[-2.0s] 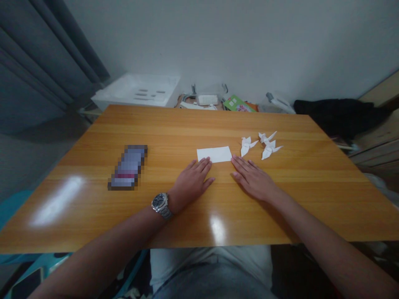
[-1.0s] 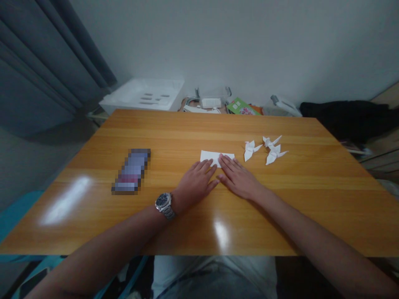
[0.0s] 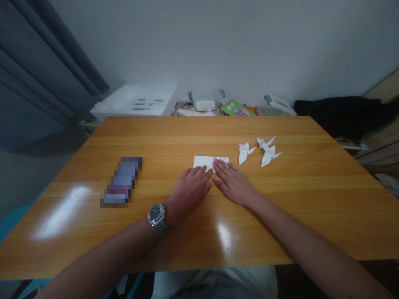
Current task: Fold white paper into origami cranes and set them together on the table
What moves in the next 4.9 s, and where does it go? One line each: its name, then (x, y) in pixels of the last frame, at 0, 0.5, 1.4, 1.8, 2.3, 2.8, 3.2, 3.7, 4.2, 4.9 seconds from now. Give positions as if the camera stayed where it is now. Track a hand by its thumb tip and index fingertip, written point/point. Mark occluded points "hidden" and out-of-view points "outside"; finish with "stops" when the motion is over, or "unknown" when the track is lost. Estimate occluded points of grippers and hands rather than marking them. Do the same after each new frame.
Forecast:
white folded paper sheet: (211, 164) (211, 167) (212, 169) (212, 170) (212, 168) (212, 168) (213, 171) (215, 174) (214, 176) (213, 180)
left hand: (212, 183)/(213, 172) (211, 186)/(210, 174) (208, 186)/(208, 171) (209, 188)/(208, 171) (209, 186)/(208, 172) (210, 184)/(209, 175) (208, 178)/(206, 180) (210, 176)/(209, 163) (209, 178)/(210, 165) (208, 176)/(208, 171)
right hand: (214, 180)/(211, 163) (221, 175)/(214, 163) (219, 188)/(213, 174) (221, 186)/(215, 178) (220, 187)/(217, 180) (222, 177)/(219, 178) (220, 180)/(219, 176) (221, 175)/(220, 172) (219, 177)/(216, 168) (218, 178)/(216, 171)

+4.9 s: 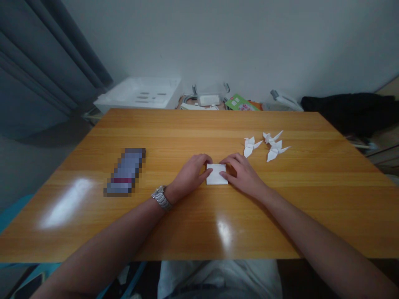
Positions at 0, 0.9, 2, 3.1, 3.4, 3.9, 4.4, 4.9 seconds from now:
white folded paper sheet: (217, 174) (221, 174) (221, 174) (221, 174) (221, 174) (217, 182) (222, 173) (225, 169)
right hand: (222, 172)/(220, 165) (225, 168)/(223, 169) (225, 167)/(223, 169) (225, 168)/(223, 169) (225, 168)/(224, 169) (222, 175)/(220, 175) (225, 168)/(227, 174) (229, 164)/(230, 169)

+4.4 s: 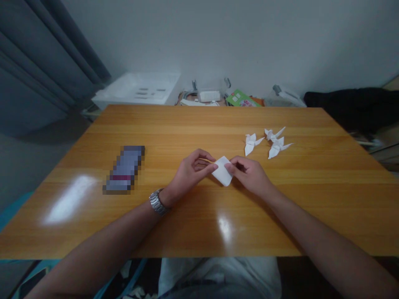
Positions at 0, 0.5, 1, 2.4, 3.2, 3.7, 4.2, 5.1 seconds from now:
left hand: (218, 166)/(212, 161) (217, 168)/(211, 167) (220, 167)/(213, 162) (214, 160)/(211, 162) (216, 163)/(212, 163) (215, 161)/(211, 164) (217, 164)/(213, 166) (214, 161)/(212, 169)
right hand: (226, 165)/(227, 172) (230, 161)/(230, 166) (232, 159)/(233, 165) (231, 160)/(232, 167) (225, 165)/(222, 168) (224, 167)/(220, 169) (225, 166)/(223, 168) (229, 160)/(227, 161)

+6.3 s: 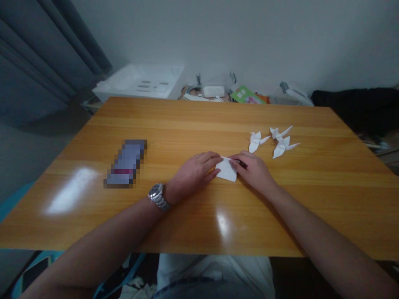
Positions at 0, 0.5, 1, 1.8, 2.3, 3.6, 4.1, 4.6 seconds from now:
white folded paper sheet: (226, 169) (223, 162) (223, 162) (223, 161) (223, 162) (223, 164) (221, 164) (220, 163)
left hand: (219, 171)/(224, 161) (223, 176)/(222, 158) (224, 174)/(223, 158) (210, 182)/(222, 172) (212, 182)/(222, 172) (217, 171)/(220, 160) (215, 172)/(218, 154) (215, 172)/(218, 151)
right hand: (231, 161)/(228, 162) (225, 166)/(222, 151) (223, 168)/(223, 153) (226, 166)/(225, 152) (227, 165)/(226, 150) (226, 169)/(226, 155) (230, 163)/(226, 153) (233, 160)/(227, 155)

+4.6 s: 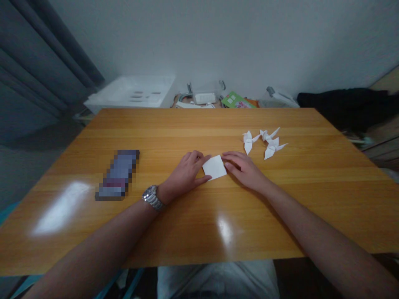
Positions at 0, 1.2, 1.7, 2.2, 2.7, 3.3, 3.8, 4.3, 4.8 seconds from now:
white folded paper sheet: (214, 168) (209, 176) (211, 171) (212, 169) (212, 170) (207, 170) (210, 164) (207, 165) (207, 165)
left hand: (210, 177)/(212, 156) (208, 173)/(200, 172) (207, 175)/(210, 168) (205, 174)/(210, 168) (202, 172)/(212, 167) (209, 183)/(210, 175) (200, 170)/(211, 166) (207, 176)/(208, 167) (208, 177)/(210, 168)
right hand: (227, 164)/(220, 159) (226, 168)/(219, 164) (226, 167)/(221, 162) (227, 167)/(222, 162) (226, 167)/(222, 160) (224, 168)/(218, 162) (224, 171)/(218, 165) (222, 178)/(213, 173) (221, 179)/(213, 175)

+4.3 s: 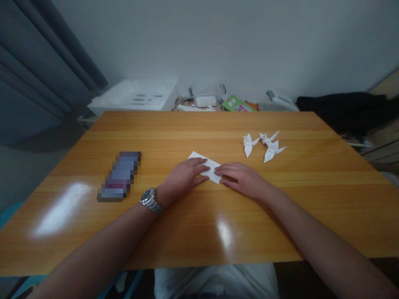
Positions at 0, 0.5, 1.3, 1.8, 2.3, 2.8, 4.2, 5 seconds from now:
left hand: (207, 178)/(209, 169) (208, 179)/(210, 171) (211, 180)/(211, 172) (210, 177)/(211, 173) (210, 184)/(214, 176) (210, 190)/(218, 177) (212, 191)/(219, 181) (212, 188)/(217, 182)
right hand: (222, 180)/(213, 175) (221, 181)/(213, 177) (220, 184)/(215, 177) (220, 183)/(216, 177) (224, 171)/(222, 171) (226, 168)/(226, 169) (224, 165)/(225, 166) (223, 166)/(224, 166)

